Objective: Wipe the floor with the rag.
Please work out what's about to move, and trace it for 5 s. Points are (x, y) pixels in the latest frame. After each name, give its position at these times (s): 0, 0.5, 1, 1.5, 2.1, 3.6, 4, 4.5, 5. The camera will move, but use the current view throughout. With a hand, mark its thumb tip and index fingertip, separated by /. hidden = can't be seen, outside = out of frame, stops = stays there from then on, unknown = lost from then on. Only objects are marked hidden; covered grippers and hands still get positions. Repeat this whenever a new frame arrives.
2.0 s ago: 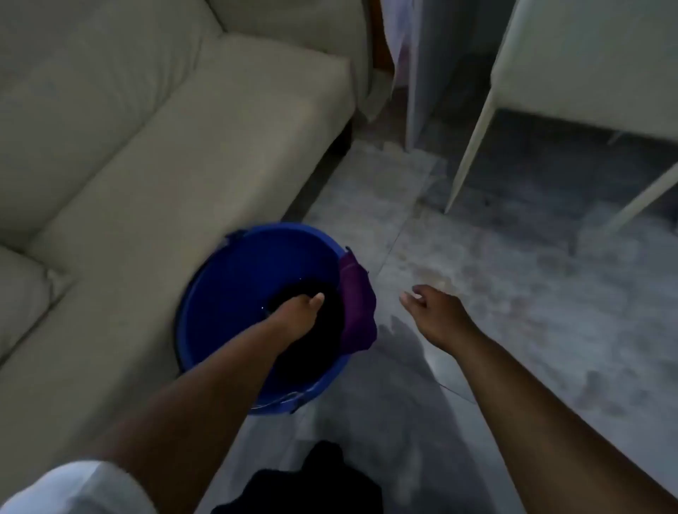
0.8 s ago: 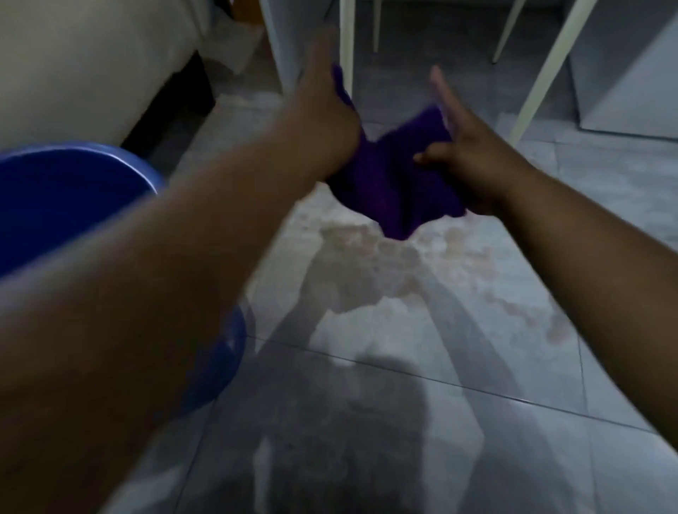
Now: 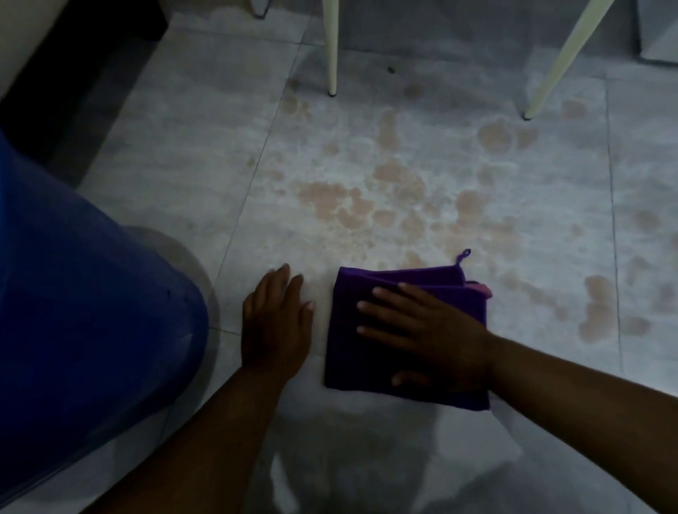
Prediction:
purple rag: (408, 335) (403, 177) (415, 269) (267, 213) (283, 95) (441, 85) (399, 108) (424, 166) (535, 206)
left hand: (308, 304)/(299, 279) (296, 300)/(282, 272) (268, 277)/(248, 250) (276, 280)/(235, 250) (280, 280)/(243, 252) (356, 225)/(309, 195) stops
right hand: (391, 375)/(364, 326) (361, 187)/(363, 152) (397, 301)/(368, 267) (243, 233)/(224, 207) (256, 104)/(259, 73) (407, 87)/(418, 58) (370, 128)/(355, 101) (385, 165)/(396, 131) (490, 199)/(511, 167)

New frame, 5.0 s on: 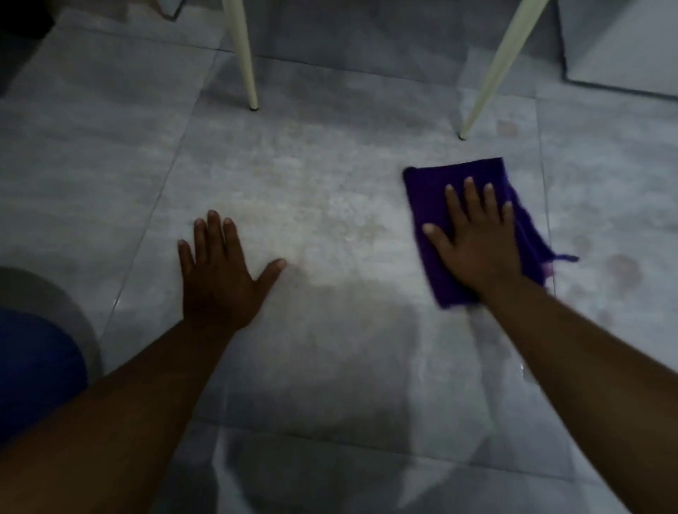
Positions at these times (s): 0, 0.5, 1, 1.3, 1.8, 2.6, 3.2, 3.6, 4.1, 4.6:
purple rag: (475, 233) (605, 351) (590, 410) (632, 241) (506, 247) (575, 162) (409, 127) (519, 250) (530, 241) outside
left hand: (280, 259)/(225, 221) (341, 307)/(314, 266) (411, 257)/(386, 216) (411, 252)/(386, 208) (409, 254)/(385, 208) (407, 254)/(383, 209) (415, 248)/(376, 200) (416, 250)/(379, 198) (416, 255)/(383, 208) (540, 314)/(511, 254)
right hand: (428, 228)/(449, 190) (565, 372)/(551, 310) (566, 447)/(534, 385) (590, 230)/(610, 197) (483, 270)/(464, 229) (548, 152)/(552, 130) (377, 123)/(392, 96) (488, 271)/(477, 227) (490, 251)/(491, 209) outside

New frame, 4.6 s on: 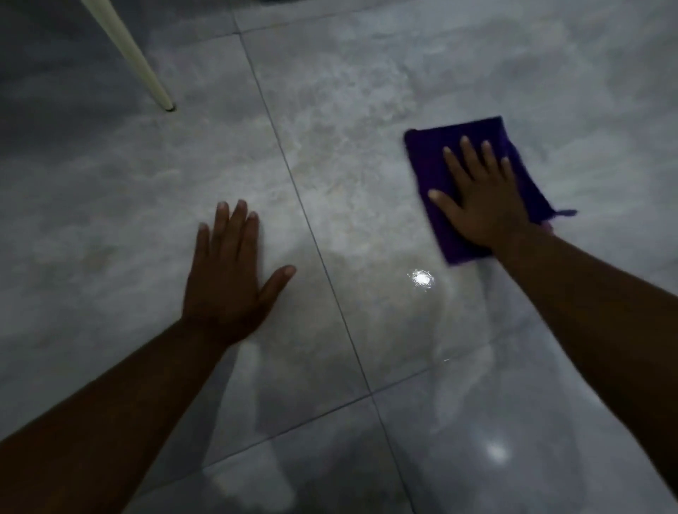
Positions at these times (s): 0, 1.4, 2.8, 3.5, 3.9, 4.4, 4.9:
purple rag: (474, 189) (307, 93) (254, 228) (291, 324) (3, 318) (211, 394) (235, 383)
left hand: (287, 264)/(250, 215) (268, 248)/(235, 201) outside outside outside outside (168, 379)/(149, 378)
right hand: (432, 191)/(449, 149) (271, 112)/(271, 77) (234, 265)/(215, 210) (294, 367)/(248, 314) outside (228, 440)/(173, 393) (253, 357)/(308, 351)

